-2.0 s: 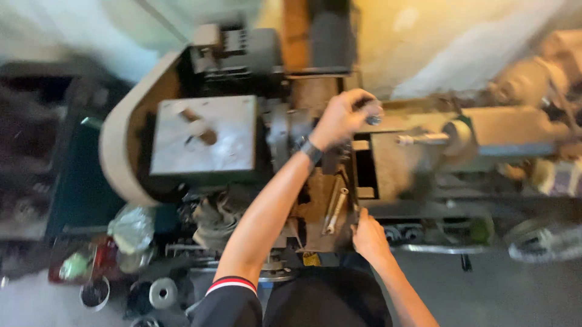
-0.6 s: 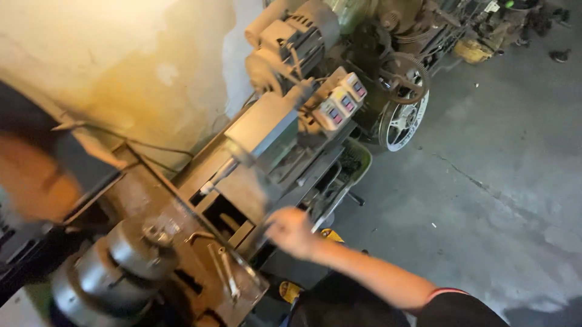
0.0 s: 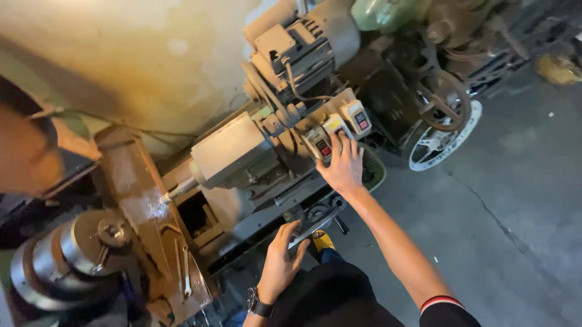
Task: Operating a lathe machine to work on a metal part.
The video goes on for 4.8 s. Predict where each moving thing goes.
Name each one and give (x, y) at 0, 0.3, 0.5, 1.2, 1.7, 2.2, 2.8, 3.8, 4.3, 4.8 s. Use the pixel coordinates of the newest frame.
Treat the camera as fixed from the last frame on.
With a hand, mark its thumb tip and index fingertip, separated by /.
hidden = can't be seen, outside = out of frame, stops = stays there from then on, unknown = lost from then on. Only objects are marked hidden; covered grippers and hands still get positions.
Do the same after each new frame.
strip of abrasive cloth: hidden (290, 151) (291, 143) (311, 223) (294, 244) (233, 252) (191, 238) (153, 231) (154, 237) (162, 239)
left hand: (307, 242)/(299, 222) (296, 253)/(288, 235) (287, 257)/(278, 243) (296, 228)/(303, 226) (286, 247)/(290, 246) (226, 273)/(233, 273) outside (1, 305)/outside stops
right hand: (319, 160)/(333, 133) (303, 169)/(307, 157) (290, 156)/(292, 150) (344, 224)/(338, 232) (321, 235)/(320, 246) (237, 259)/(236, 253) (186, 231)/(185, 230) (163, 237)/(155, 232) (166, 244)/(152, 237) (167, 244)/(146, 242)

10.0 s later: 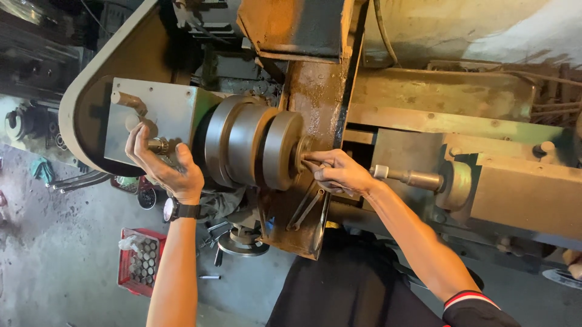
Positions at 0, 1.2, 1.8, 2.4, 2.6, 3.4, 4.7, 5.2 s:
strip of abrasive cloth: (311, 166) (312, 166) (312, 167) (313, 167) (313, 167) (311, 164) (310, 167) (325, 182)
left hand: (181, 141)/(144, 126) (183, 141)/(146, 126) (183, 141)/(146, 126) (183, 141)/(146, 126) (182, 141)/(147, 126) (182, 139)/(145, 124) (181, 142)/(144, 127) (173, 153)/(135, 138)
right hand: (318, 176)/(298, 157) (316, 178)/(298, 159) (318, 177)/(298, 160) (318, 178)/(299, 159) (318, 178)/(299, 157) (318, 174)/(299, 154) (314, 177)/(295, 156) (325, 193)/(315, 164)

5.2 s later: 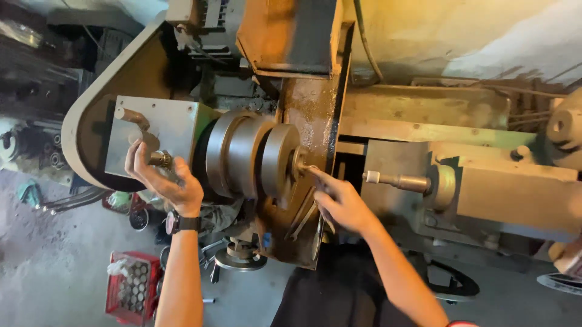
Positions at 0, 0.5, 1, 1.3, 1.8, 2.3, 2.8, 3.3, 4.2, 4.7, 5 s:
strip of abrasive cloth: (321, 186) (488, 255) (569, 225) (566, 219) hidden hidden hidden hidden hidden hidden hidden
grey-brown rag: (218, 216) (218, 216) (218, 216) (218, 216) (218, 216) (158, 233) outside outside (330, 206) (316, 212) (322, 205)
round steel lathe chuck: (254, 157) (254, 157) (254, 157) (254, 157) (254, 157) (254, 157) (254, 157) (254, 157) (254, 157) (246, 156) (245, 147)
left hand: (179, 158)/(144, 144) (378, 256)/(378, 228) (399, 262)/(406, 232) (393, 272)/(399, 242) (207, 217)/(177, 215) (140, 244)/(124, 248) outside outside (284, 199)/(282, 191) (237, 107)/(221, 109) (234, 194)/(222, 182)
right hand: (321, 196)/(311, 170) (501, 257)/(506, 250) (568, 237)/(577, 235) (555, 220)/(561, 225) (397, 264)/(397, 244) (249, 300)/(246, 276) outside outside (316, 194)/(329, 153) (300, 181)/(299, 152) (301, 169)/(301, 152)

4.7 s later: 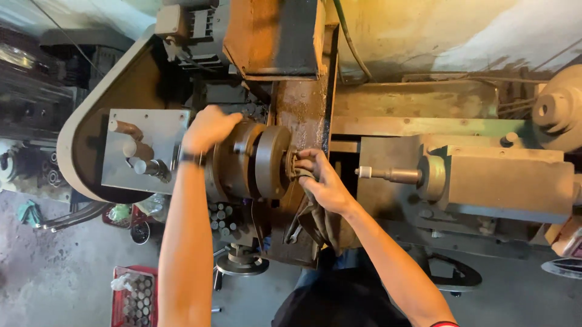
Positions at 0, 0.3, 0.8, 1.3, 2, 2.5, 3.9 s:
grey-brown rag: (318, 211) (323, 204) (325, 213) (328, 214) (421, 278) (338, 181) (339, 239)
round steel lathe chuck: (247, 161) (247, 151) (248, 159) (251, 157) (260, 151) (254, 156) (236, 160)
left hand: (238, 113)/(222, 116) (238, 197)/(226, 186) (221, 160)/(210, 149) (222, 155)/(215, 140) (358, 222)/(356, 202) (241, 109)/(224, 117) (313, 261)/(314, 236)
right hand: (302, 180)/(300, 153) (302, 169)/(302, 153) (306, 171)/(306, 160) (333, 187)/(327, 172) (428, 324)/(426, 300) (312, 177)/(311, 151) (359, 239)/(340, 212)

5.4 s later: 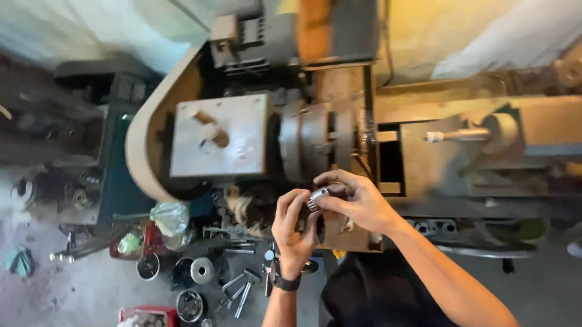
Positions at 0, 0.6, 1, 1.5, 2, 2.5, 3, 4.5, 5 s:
steel pin with needle bearing: (316, 199) (392, 160) (373, 146) (367, 140) (369, 137) (365, 137) (348, 154) stops
round steel lathe chuck: (316, 141) (353, 125) (337, 131) (334, 133) (333, 132) (332, 131) (323, 137) (327, 134) (326, 134)
left hand: (313, 211)/(306, 193) (328, 136)/(329, 109) (301, 122)/(301, 108) (299, 123)/(300, 110) (299, 124)/(300, 111) (296, 124)/(299, 112) (294, 136)/(280, 116) stops
right hand: (322, 203)/(317, 188) (387, 175)/(382, 161) (367, 159)/(366, 149) (360, 158)/(362, 141) (360, 156)/(362, 140) (357, 154)/(358, 138) (348, 110)/(322, 126) (341, 113)/(341, 141) (340, 118)/(328, 140)

